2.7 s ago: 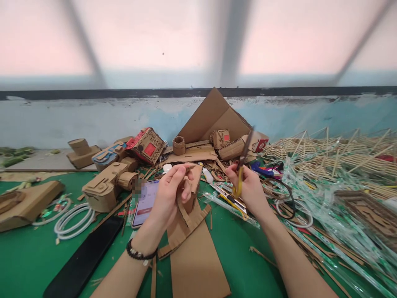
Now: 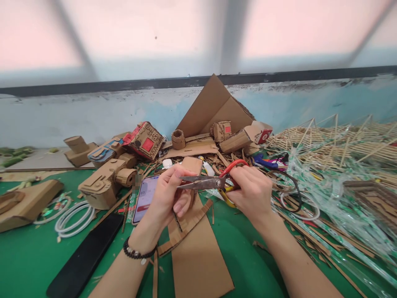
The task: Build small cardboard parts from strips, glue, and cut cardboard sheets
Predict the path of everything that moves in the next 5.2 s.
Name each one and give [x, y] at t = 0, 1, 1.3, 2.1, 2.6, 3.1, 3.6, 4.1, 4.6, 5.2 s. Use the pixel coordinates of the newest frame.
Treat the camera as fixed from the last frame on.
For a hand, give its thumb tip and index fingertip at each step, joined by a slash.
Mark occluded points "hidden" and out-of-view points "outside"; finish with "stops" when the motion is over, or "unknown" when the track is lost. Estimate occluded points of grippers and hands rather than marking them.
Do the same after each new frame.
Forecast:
scissors with red and yellow handles: [217, 183] [231, 182] [251, 184] stops
short creased cardboard strip: [182, 197] [177, 189] [172, 179] [197, 181] [206, 179] [209, 178] [211, 179] [213, 178] [215, 179] [204, 171]
left hand: [185, 169]/[193, 179] [173, 157]/[190, 164] [151, 153]/[163, 155] [191, 165]/[188, 166] [208, 177]/[206, 171] [207, 178]/[211, 175] [209, 181]/[216, 172] [218, 192]/[218, 169] [219, 194]/[222, 169] [210, 182]/[204, 161]
right hand: [234, 179]/[230, 185] [237, 177]/[241, 176] [199, 192]/[196, 176] [211, 178]/[218, 170] [214, 175]/[210, 168] [215, 177]/[210, 172] [220, 172]/[215, 171] [220, 169]/[217, 171] [219, 169]/[223, 170] [225, 167]/[221, 160]

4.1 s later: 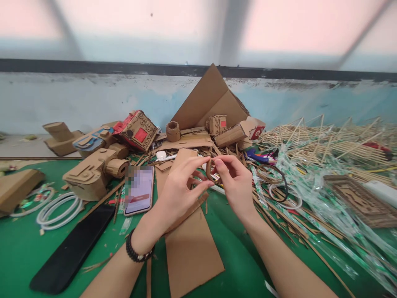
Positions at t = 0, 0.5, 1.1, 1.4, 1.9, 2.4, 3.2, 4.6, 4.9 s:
short creased cardboard strip: [209, 169] [210, 170] [200, 161] [201, 160] [203, 162] [204, 164] [202, 167] [207, 169] [207, 170]
left hand: [213, 182]/[214, 159] [214, 184]/[218, 160] [206, 172]/[201, 152] [203, 172]/[199, 148] [202, 172]/[198, 147] [200, 175]/[202, 151] [200, 177]/[203, 152] [211, 184]/[211, 155] [210, 184]/[211, 155]
right hand: [216, 159]/[212, 162] [216, 160]/[218, 161] [221, 158]/[217, 150] [205, 172]/[209, 146] [201, 175]/[208, 152] [198, 176]/[206, 150] [194, 180]/[203, 150] [213, 163]/[212, 160] [213, 164]/[211, 161]

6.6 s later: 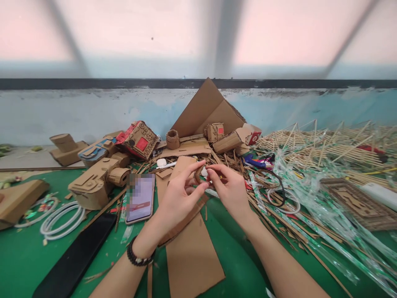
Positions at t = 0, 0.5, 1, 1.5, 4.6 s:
right hand: [209, 171]/[206, 171] [207, 173]/[205, 171] [211, 172]/[205, 171] [211, 172]/[209, 170] [177, 176]/[174, 185]

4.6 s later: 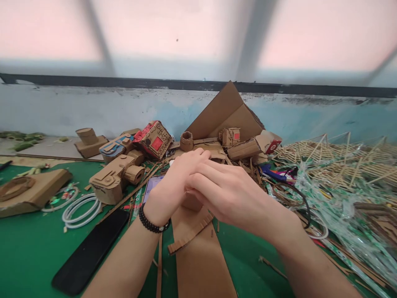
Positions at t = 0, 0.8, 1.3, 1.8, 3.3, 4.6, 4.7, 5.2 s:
short creased cardboard strip: hidden [212, 157] [228, 183] [231, 195] [256, 193] stops
right hand: [198, 185]/[194, 193] [220, 158]/[222, 165] [233, 175]/[222, 173] [236, 181]/[228, 190] [256, 166]/[245, 170] stops

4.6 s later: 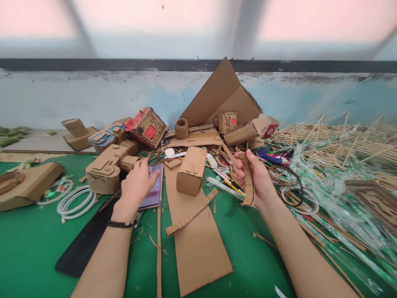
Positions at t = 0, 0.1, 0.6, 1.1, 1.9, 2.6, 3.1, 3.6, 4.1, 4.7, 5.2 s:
short creased cardboard strip: [248, 178] [248, 178] [250, 178] [249, 179] [244, 183] [247, 183] [247, 183] [246, 183] [240, 177] [241, 180] [241, 181]
left hand: [157, 170]/[149, 159] [156, 169]/[148, 159] [155, 182]/[151, 160] [156, 186]/[152, 162] [152, 171]/[148, 160] [153, 168]/[148, 159] [142, 153]/[144, 158] [154, 182]/[143, 174] [156, 173]/[149, 155] [155, 170]/[154, 157] [157, 172]/[154, 158]
right hand: [247, 151]/[237, 156] [247, 150]/[237, 155] [250, 150]/[237, 155] [247, 151]/[235, 156] [241, 153]/[230, 160] [245, 152]/[233, 158] [244, 152]/[232, 157] [242, 152]/[231, 158] [237, 151]/[227, 157] stops

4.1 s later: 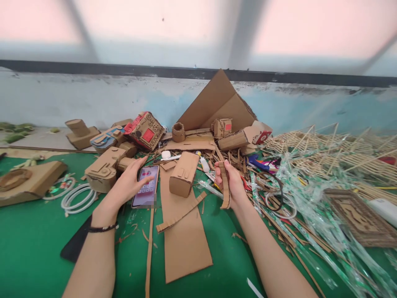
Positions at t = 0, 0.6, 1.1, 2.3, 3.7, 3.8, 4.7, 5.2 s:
short creased cardboard strip: [225, 185] [226, 187] [226, 188] [226, 190] [226, 191] [226, 191] [225, 194] [222, 197]
left hand: [151, 176]/[146, 158] [152, 173]/[151, 160] [153, 174]/[151, 161] [130, 158]/[136, 161] [136, 183]/[148, 166] [137, 182]/[148, 166] [156, 191]/[154, 167] [147, 164]/[148, 168]
right hand: [224, 161]/[216, 165] [224, 162]/[216, 167] [224, 163]/[216, 168] [223, 163]/[215, 169] [223, 164]/[215, 169] [223, 164]/[216, 168] [222, 165]/[214, 170] [218, 167]/[209, 172]

